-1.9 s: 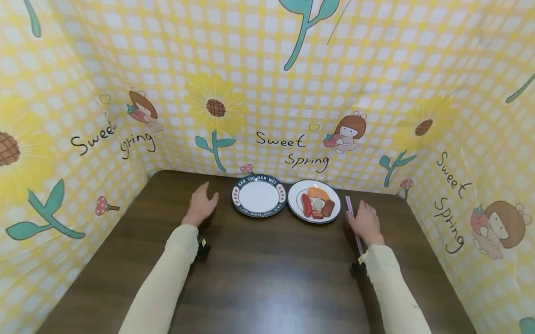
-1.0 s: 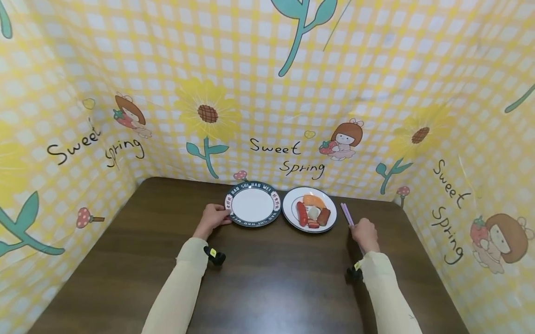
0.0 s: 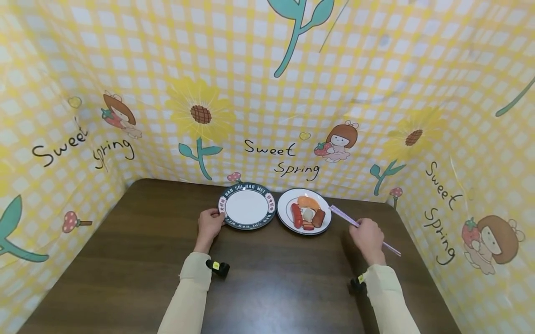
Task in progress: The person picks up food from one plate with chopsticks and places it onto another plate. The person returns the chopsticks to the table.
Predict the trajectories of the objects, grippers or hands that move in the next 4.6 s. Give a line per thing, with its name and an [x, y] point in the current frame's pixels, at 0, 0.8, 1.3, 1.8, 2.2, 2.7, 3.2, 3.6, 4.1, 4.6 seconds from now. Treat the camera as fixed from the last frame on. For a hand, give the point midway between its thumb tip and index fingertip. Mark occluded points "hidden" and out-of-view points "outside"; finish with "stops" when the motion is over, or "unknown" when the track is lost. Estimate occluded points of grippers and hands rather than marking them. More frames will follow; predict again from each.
pair of lilac chopsticks: [364, 230] [350, 215] [335, 217] [328, 215] [318, 220] [313, 225] [315, 225] [313, 220] [310, 227] [317, 212]
right hand: [343, 223] [332, 210] [313, 209] [307, 210] [299, 218] [296, 223] [298, 221] [297, 218] [293, 220] [300, 211]

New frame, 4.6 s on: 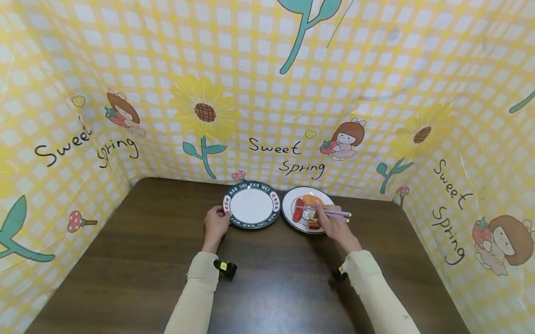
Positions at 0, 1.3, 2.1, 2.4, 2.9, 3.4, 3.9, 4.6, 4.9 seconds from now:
pair of lilac chopsticks: [323, 212] [318, 225] [316, 228] [316, 229] [315, 226] [313, 226] [307, 226] [294, 221] [289, 219]
long red sausage: [298, 210] [299, 211] [299, 205] [298, 202] [297, 199] [295, 199] [288, 200] [274, 201] [245, 201]
right hand: [305, 210] [301, 219] [298, 217] [298, 217] [296, 210] [294, 210] [288, 210] [276, 212] [271, 212]

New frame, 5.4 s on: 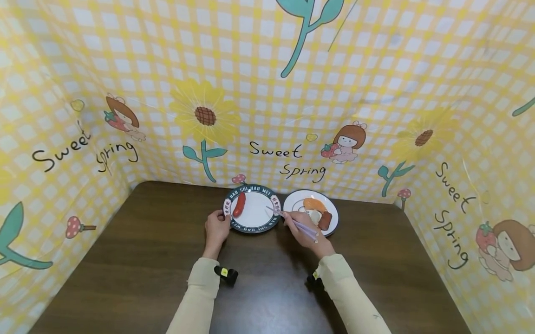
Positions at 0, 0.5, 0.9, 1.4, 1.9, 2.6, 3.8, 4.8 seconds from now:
pair of lilac chopsticks: [293, 223] [310, 224] [325, 225] [340, 226] [344, 225] [338, 224] [325, 233] [323, 235]
white dumpling: [314, 216] [314, 216] [314, 216] [314, 216] [314, 216] [312, 217] [306, 215] [305, 210]
right hand: [275, 220] [290, 220] [306, 220] [322, 221] [326, 221] [318, 221] [305, 224] [304, 221]

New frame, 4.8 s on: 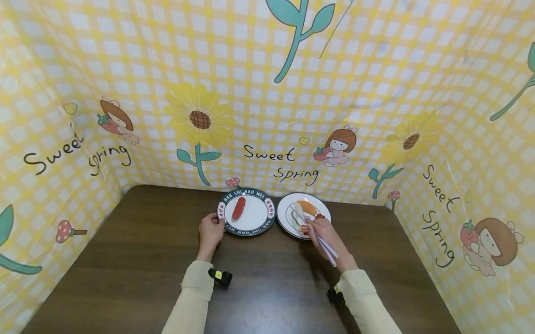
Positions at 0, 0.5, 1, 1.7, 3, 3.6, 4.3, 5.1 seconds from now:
pair of lilac chopsticks: [317, 236] [314, 235] [308, 237] [300, 237] [285, 239] [275, 239] [266, 235] [273, 235]
white dumpling: [298, 212] [295, 210] [290, 210] [280, 212] [263, 216] [251, 220] [244, 222] [247, 223]
right hand: [298, 222] [293, 220] [288, 220] [279, 222] [264, 227] [252, 230] [247, 232] [254, 231]

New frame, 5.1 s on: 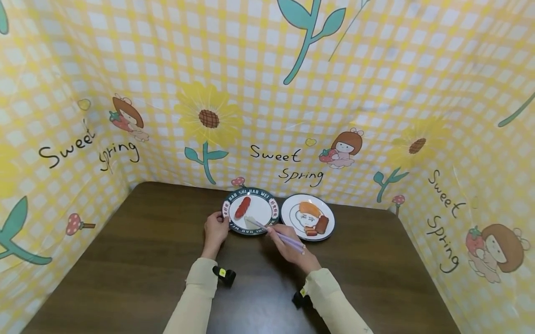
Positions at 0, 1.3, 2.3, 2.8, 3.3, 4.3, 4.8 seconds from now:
pair of lilac chopsticks: [278, 235] [321, 234] [342, 218] [342, 217] [336, 220] [327, 226] [322, 225]
right hand: [258, 231] [299, 226] [320, 209] [323, 211] [315, 214] [307, 222] [301, 219]

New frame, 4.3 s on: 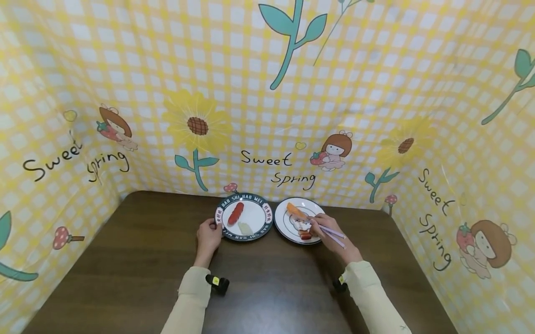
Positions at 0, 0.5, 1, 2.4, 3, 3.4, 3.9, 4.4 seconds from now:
pair of lilac chopsticks: [320, 228] [315, 228] [318, 225] [325, 224] [330, 220] [322, 220] [335, 220] [322, 226]
right hand: [300, 226] [294, 222] [299, 220] [307, 220] [310, 210] [302, 214] [313, 213] [304, 224]

